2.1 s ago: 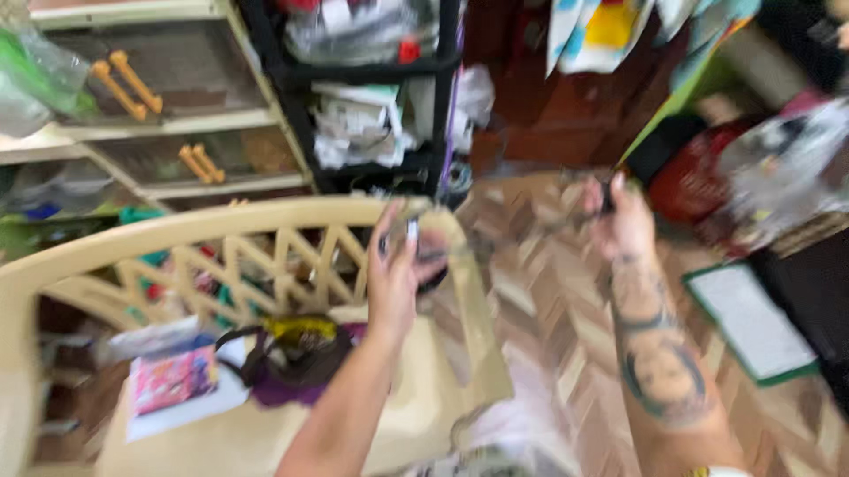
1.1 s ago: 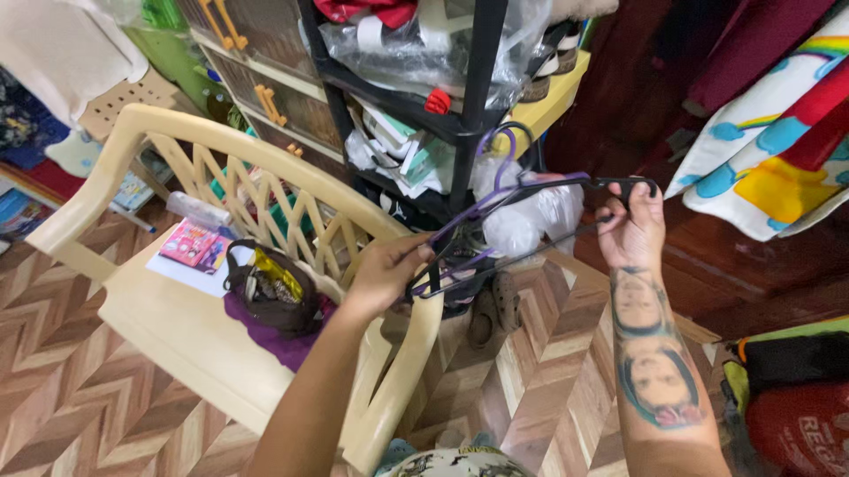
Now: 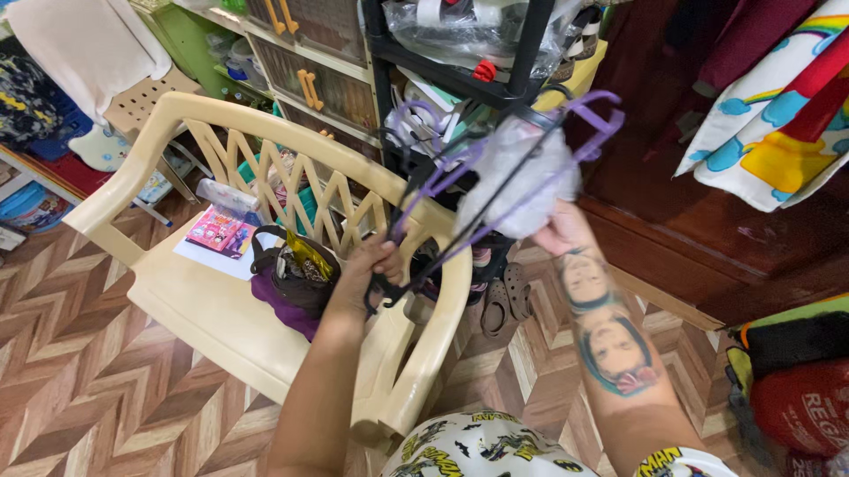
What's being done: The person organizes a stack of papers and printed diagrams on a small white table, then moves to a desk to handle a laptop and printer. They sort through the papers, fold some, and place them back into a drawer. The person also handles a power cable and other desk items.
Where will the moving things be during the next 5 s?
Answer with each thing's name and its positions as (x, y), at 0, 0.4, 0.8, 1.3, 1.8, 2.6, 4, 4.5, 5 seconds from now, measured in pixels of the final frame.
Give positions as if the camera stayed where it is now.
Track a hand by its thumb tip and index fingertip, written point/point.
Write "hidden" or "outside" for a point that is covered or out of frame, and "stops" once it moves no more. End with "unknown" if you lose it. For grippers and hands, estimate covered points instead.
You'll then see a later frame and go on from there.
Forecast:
black clothes hanger: (451, 199) (410, 173) (400, 186) (428, 224) (537, 188) (510, 168) hidden hidden hidden
purple clothes hanger: (488, 183) (429, 146) (421, 158) (460, 190) (565, 186) (530, 171) hidden hidden hidden
crumpled clear plastic bag: (520, 179) (566, 140) (462, 164) (454, 156) (454, 156) (454, 156) hidden hidden hidden
left hand: (388, 243)/(401, 230) (363, 239)/(373, 217) (355, 252)/(357, 249) (345, 273)/(359, 257) (470, 221)/(469, 205) (440, 186)/(433, 172) outside unknown
right hand: (540, 198)/(532, 178) (567, 158)/(571, 148) (495, 157)/(477, 164) (619, 120)/(637, 89) (559, 182)/(574, 159) (519, 160)/(518, 136) outside unknown

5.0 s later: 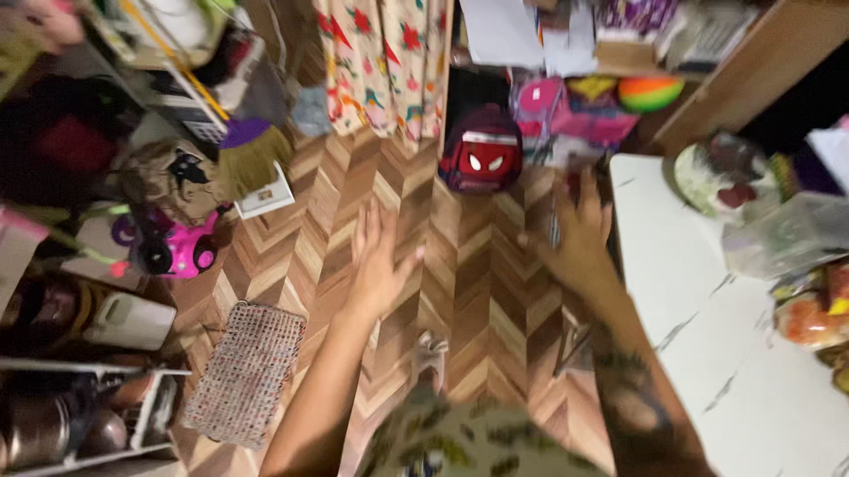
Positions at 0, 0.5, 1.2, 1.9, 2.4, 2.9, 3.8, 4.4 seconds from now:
stack of white paper sheets: (501, 29) (501, 29) (497, 78) (551, 114) (519, 90) (582, 115) (508, 70) (516, 38)
left hand: (423, 249)/(392, 205) (456, 69)/(445, 47) (470, 40)/(460, 30) outside outside (464, 32)/outside (448, 20)/(442, 7) outside
right hand: (520, 240)/(557, 178) (506, 72)/(534, 35) (496, 57)/(510, 67) (548, 49)/(562, 42) (529, 34)/(541, 30) (557, 95)/(558, 98) (507, 46)/(506, 49) (521, 24)/(516, 28)

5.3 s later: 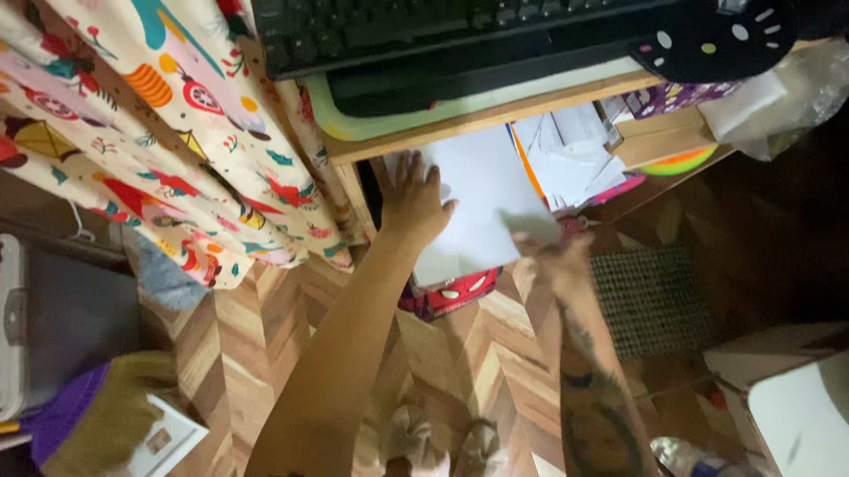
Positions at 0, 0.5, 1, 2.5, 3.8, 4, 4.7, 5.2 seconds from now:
folded white paper sheet: hidden hidden hidden (612, 131) (608, 268) (578, 258) (527, 233) (537, 230)
bundle of folded paper notes: (570, 156) (570, 156) (570, 156) (570, 156) (570, 156) (570, 156) (570, 156) (615, 189)
left hand: (453, 200)/(431, 166) (433, 127)/(413, 96) (436, 94)/(413, 82) (550, 220)/(550, 179) (569, 277)/(556, 248) (521, 294)/(505, 270) (467, 239)/(466, 219) (493, 224)/(490, 185)
right hand: (516, 232)/(531, 229) (472, 103)/(479, 84) (475, 98)/(484, 89) (583, 144)/(597, 132) (654, 289)/(631, 267) (627, 247)/(621, 245) (458, 197)/(468, 176) (617, 189)/(643, 203)

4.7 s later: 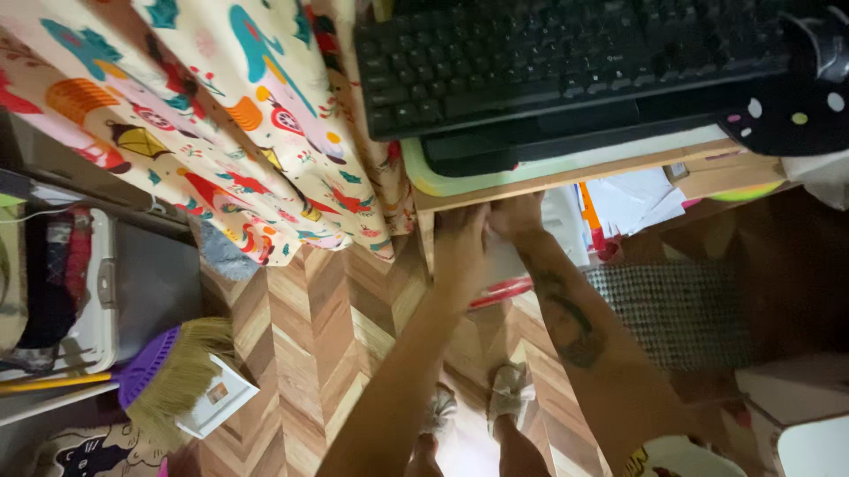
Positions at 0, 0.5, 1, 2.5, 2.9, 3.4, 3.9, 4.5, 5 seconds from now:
folded white paper sheet: (537, 232) (546, 228) (559, 180) hidden hidden (645, 222) stops
bundle of folded paper notes: (634, 199) (618, 195) (609, 184) outside outside outside hidden hidden hidden
left hand: (482, 237)/(482, 219) (506, 223)/(505, 187) (560, 210)/(565, 186) outside outside (802, 364)/(842, 307) outside outside outside
right hand: (475, 197)/(484, 178) (629, 190)/(656, 204) (612, 186)/(620, 180) outside outside outside outside outside outside

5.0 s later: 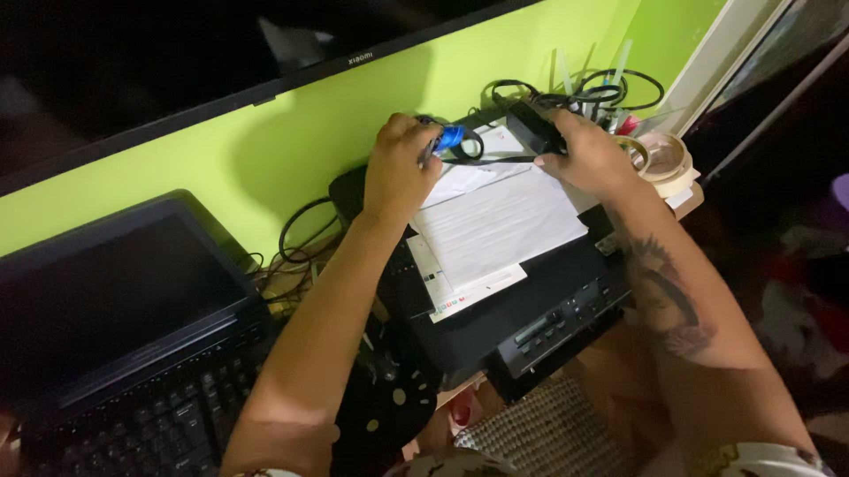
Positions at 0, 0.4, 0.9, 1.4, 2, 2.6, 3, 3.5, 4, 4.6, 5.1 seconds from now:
blue lanyard with ID card: (448, 139) (442, 133) (448, 153) (432, 190) (432, 190) (432, 190) (432, 190) (432, 190) hidden hidden hidden
black power adapter with cable: (535, 129) (542, 155) (542, 155) (542, 155) (542, 155) (542, 155) (542, 155) (542, 155) hidden hidden hidden
smartwatch with pale green strap: hidden hidden (338, 264) (338, 264) (338, 264) (378, 262) (496, 205) (485, 189) (485, 189) hidden hidden
left hand: (436, 164)/(443, 140) (431, 140)/(433, 116) (446, 195)/(431, 147) (438, 206)/(408, 174) (284, 288)/(259, 250) (295, 374)/(276, 337) (338, 347)/(325, 309) (468, 475)/(483, 439) outside outside outside
right hand: (538, 168)/(546, 120) (500, 174)/(500, 164) (480, 174)/(478, 166) (469, 199)/(480, 164) (382, 307)/(380, 283) (374, 283)/(368, 264) (498, 247)/(494, 237) (632, 437)/(644, 411) outside outside outside

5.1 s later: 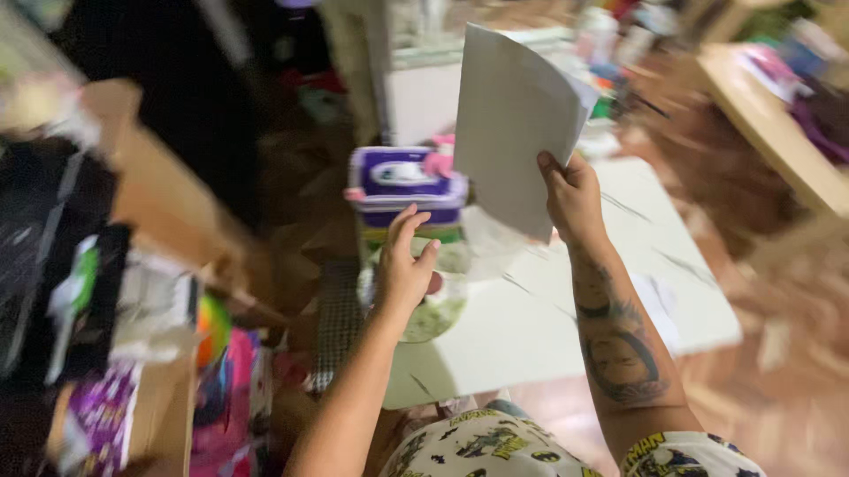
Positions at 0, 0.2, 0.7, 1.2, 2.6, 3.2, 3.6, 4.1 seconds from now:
respiratory system drawing sheet: (517, 126) (593, 209) (705, 303) (681, 280) (681, 254) (695, 242) (721, 192) (698, 189)
reproductive system drawing sheet: (581, 106) (689, 189) (720, 329) (756, 293) (698, 222) (733, 230) (750, 133) (625, 183)
left hand: (436, 246)/(427, 219) (525, 279)/(523, 246) (695, 334)/(691, 313) (662, 277)/(659, 271) (661, 228)/(657, 227) (697, 205)/(685, 200) (688, 169)/(691, 152) (657, 171)/(624, 159)
right hand: (542, 159)/(532, 152) (606, 234)/(600, 222) (718, 340)/(696, 320) (755, 307)/(753, 298) (671, 177)/(667, 166) (692, 181)/(683, 182) (727, 174)/(732, 123) (699, 171)/(690, 155)

